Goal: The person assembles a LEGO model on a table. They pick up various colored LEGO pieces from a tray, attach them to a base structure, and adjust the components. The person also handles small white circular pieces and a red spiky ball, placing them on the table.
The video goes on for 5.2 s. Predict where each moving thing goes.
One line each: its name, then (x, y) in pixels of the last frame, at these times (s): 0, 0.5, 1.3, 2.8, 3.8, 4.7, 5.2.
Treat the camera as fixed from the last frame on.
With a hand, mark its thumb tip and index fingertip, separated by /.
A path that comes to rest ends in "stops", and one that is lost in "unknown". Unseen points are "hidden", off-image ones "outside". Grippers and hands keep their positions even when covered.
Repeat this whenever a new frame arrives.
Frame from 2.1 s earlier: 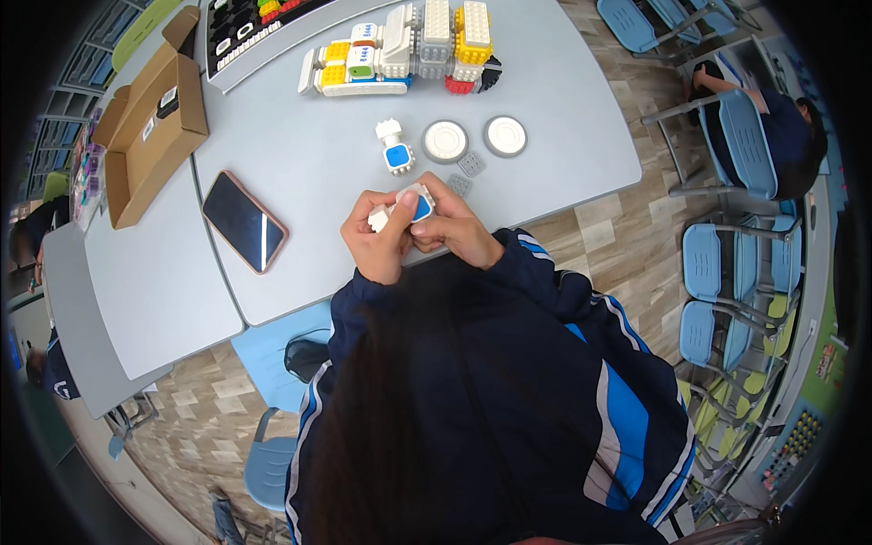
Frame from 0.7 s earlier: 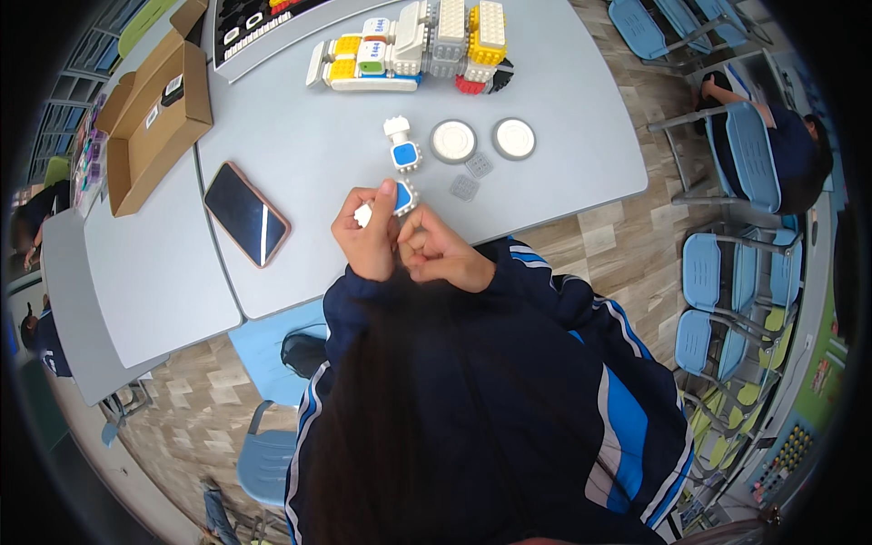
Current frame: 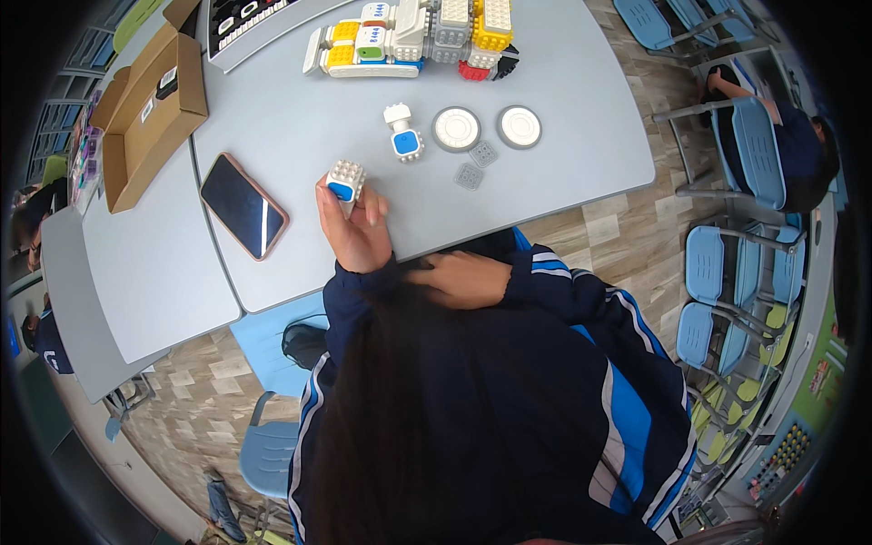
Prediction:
white joint block with blue face: (345, 183) (352, 173) (363, 154) (367, 159) (319, 142) (205, 2) outside
white joint block with blue face: (403, 135) (403, 135) (403, 135) (397, 143) (400, 111) outside outside
left hand: (309, 191)/(344, 178) (357, 190)/(349, 160) (349, 179)/(333, 143) (381, 191)/(342, 114) (335, 168)/(293, 95) (208, 19)/outside (227, 14)/outside
right hand: (431, 295)/(412, 280) (425, 292)/(419, 289) (501, 150)/(499, 123) (416, 180)/(393, 112) (417, 125)/(397, 96) outside (245, 1)/outside

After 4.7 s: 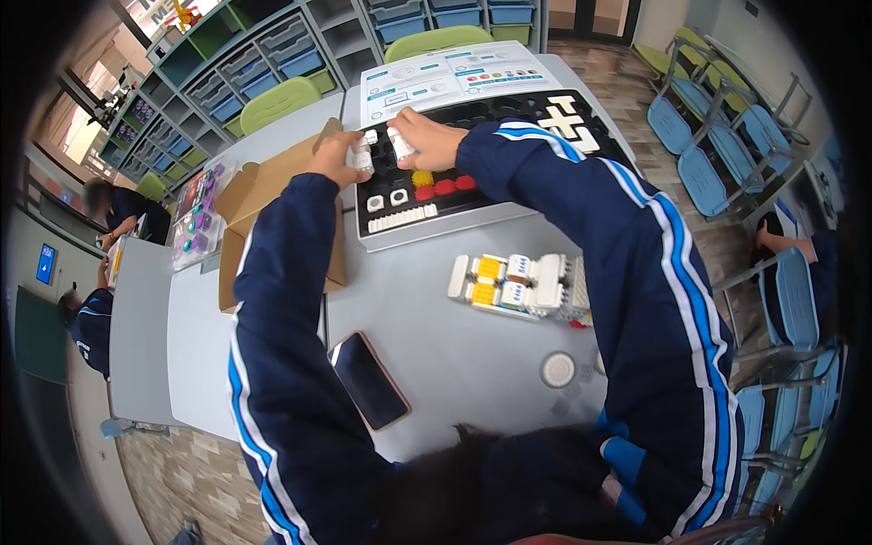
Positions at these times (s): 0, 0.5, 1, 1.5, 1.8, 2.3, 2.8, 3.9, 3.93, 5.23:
left hand: (361, 177)/(359, 135) (373, 172)/(374, 137) (376, 173)/(375, 139) (364, 168)/(368, 147) (341, 203)/(364, 185) (429, 422)/(446, 402) (481, 342)/(471, 317) (541, 411)/(532, 384) (546, 413)/(535, 389) (554, 411)/(548, 377)
right hand: (398, 166)/(389, 127) (393, 168)/(390, 136) (393, 174)/(389, 143) (475, 143)/(456, 95) (632, 223)/(624, 173) (600, 338)/(621, 297) (586, 312)/(599, 284) (587, 383)/(587, 367) (587, 381)/(588, 366) (568, 398)/(580, 383)

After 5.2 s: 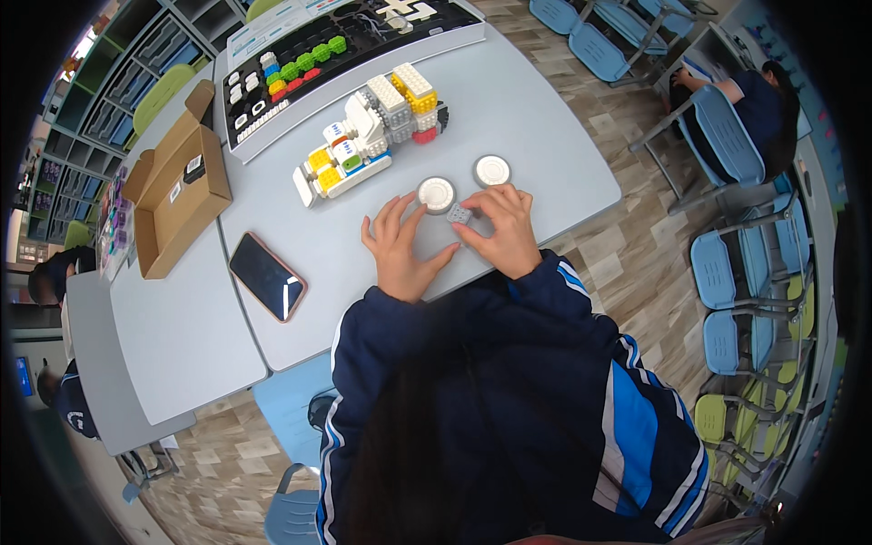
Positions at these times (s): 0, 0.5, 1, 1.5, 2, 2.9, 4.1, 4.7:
small gray studded plates: (459, 214) (465, 211) (464, 212) (446, 237) (441, 248) (421, 196) (405, 203) (418, 198)
left hand: (454, 247)/(429, 208) (448, 253)/(430, 220) (444, 250)/(429, 218) (429, 236)/(454, 224) (443, 255)/(454, 236) (435, 200)/(422, 180) (416, 204)/(402, 188) (423, 198)/(417, 183)
right hand: (462, 227)/(467, 206) (466, 223)/(463, 201) (462, 224)/(463, 202) (447, 254)/(442, 223) (446, 261)/(432, 227) (437, 212)/(427, 180) (472, 155)/(461, 118) (439, 41)/(455, 34)

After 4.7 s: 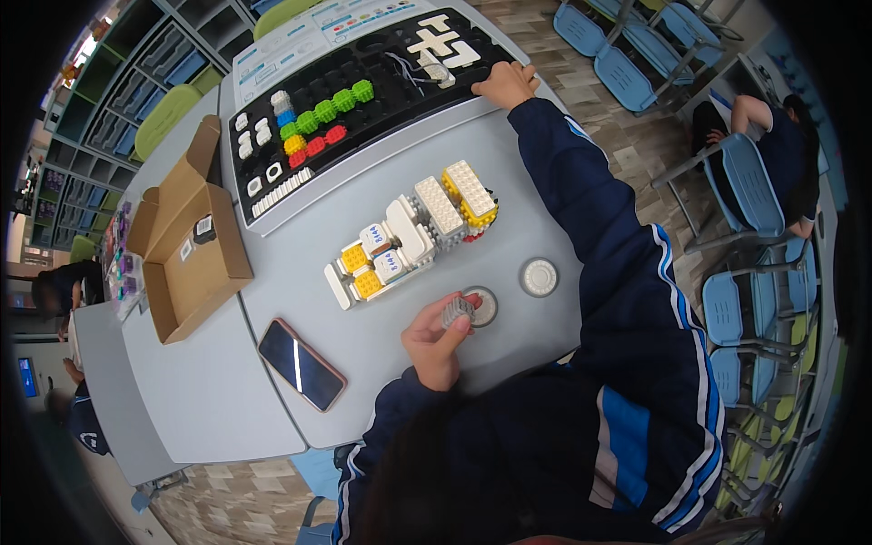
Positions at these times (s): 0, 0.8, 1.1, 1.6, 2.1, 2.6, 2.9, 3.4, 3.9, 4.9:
small gray studded plates: (458, 313) (490, 333) (494, 342) (503, 353) (491, 342) (487, 342) (479, 331) (479, 320) (486, 335) (468, 326)
left hand: (463, 317)/(456, 291) (488, 337)/(498, 314) (498, 349)/(505, 323) (506, 358)/(513, 333) (503, 351)/(508, 326) (491, 329)/(499, 317) (474, 322)/(487, 309) (463, 317)/(474, 299) (479, 325)/(483, 292) (474, 318)/(458, 298)
right hand: (473, 92)/(490, 81) (510, 327)/(494, 321) (512, 334)/(494, 332) (531, 375)/(495, 340) (483, 364)/(466, 339) (559, 173)/(558, 132) (501, 76)/(512, 60) (513, 70)/(525, 61) (511, 347)/(500, 324) (480, 348)/(486, 309)

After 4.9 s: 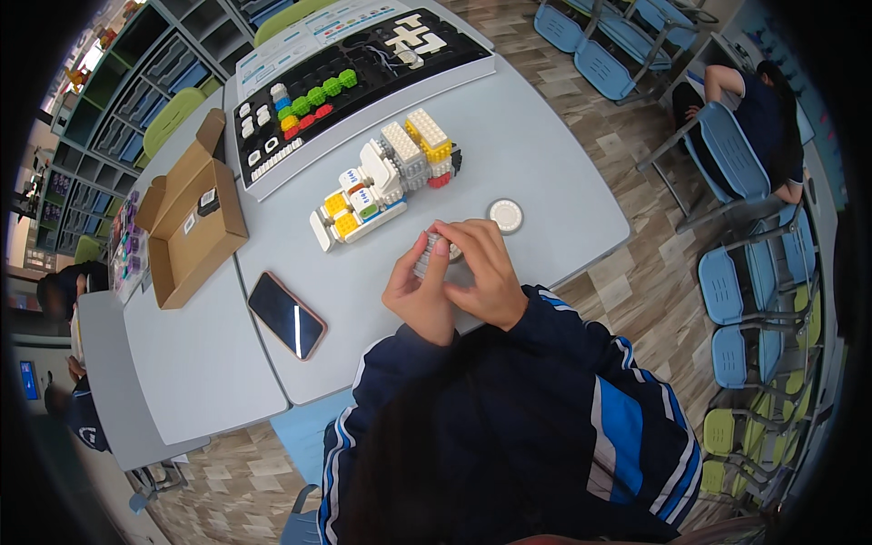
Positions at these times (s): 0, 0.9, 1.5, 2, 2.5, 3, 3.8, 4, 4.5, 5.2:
white wheel with gray rim: (446, 243) (446, 243) (446, 243) (446, 243) (446, 243) (446, 243) (446, 243) (443, 248) (387, 18) (351, 40)
white wheel with gray rim: (504, 215) (504, 215) (504, 215) (504, 215) (504, 215) (504, 215) (448, 241) (443, 243) (386, 10) (348, 36)
small gray studded plates: (432, 253) (483, 49) (451, 50) (453, 60) stops
left hand: (438, 248)/(423, 234) (438, 281)/(409, 238) (436, 296)/(425, 259) (437, 286)/(428, 256) (434, 281)/(427, 253) (427, 286)/(411, 264) (436, 286)/(396, 251) (429, 292)/(398, 259) (429, 295)/(418, 276) (417, 293)/(417, 279)
right hand: (444, 275)/(440, 224) (473, 64)/(520, 43) (449, 63)/(482, 31) (450, 69)/(483, 31) (463, 52)/(497, 18) (521, 182)/(524, 146) (448, 268)/(435, 221) (450, 268)/(424, 237) (401, 44)/(370, 18) (360, 51)/(343, 36)

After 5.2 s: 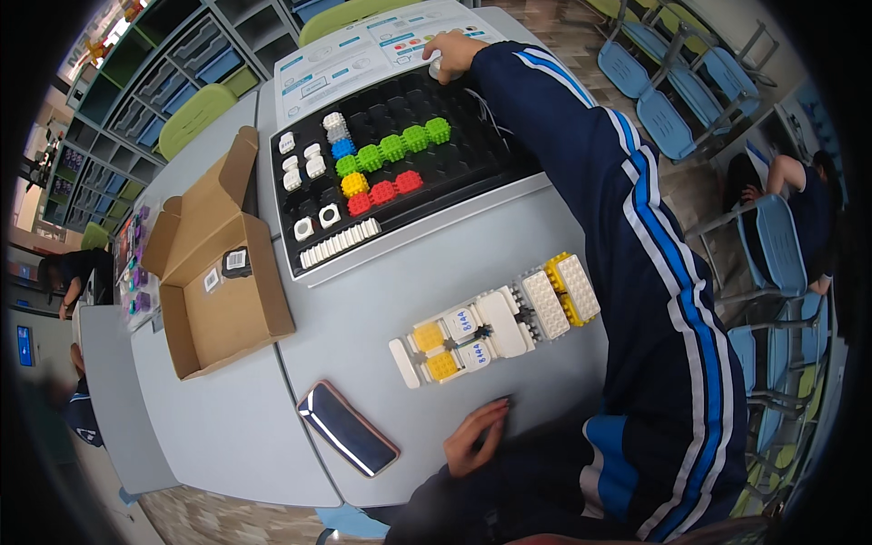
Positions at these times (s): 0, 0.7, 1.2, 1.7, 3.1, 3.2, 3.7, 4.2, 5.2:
white, yellow and gray brick vehicle model: (496, 322) (496, 322) (496, 322) (496, 322) (493, 306) (488, 304) (481, 315) (474, 309) (471, 315)
red and black studded piece: (561, 318) (561, 318) (561, 318) (561, 318) (550, 298) (558, 291) (575, 281) (580, 277) (582, 285)
left hand: (499, 423)/(503, 411) (504, 422)/(504, 409) (499, 420)/(503, 409) (500, 418)/(504, 406) (503, 328)/(455, 307) (495, 326)/(450, 304) (486, 326)/(430, 308) (472, 330)/(416, 298) (469, 340)/(424, 307)
right hand: (447, 84)/(425, 57) (433, 69)/(430, 57) (441, 56)/(448, 52) (613, 208)/(579, 179) (526, 293)/(548, 253) (534, 293)/(549, 258) (550, 287)/(569, 243) (529, 296)/(551, 257) (507, 304)/(530, 278)

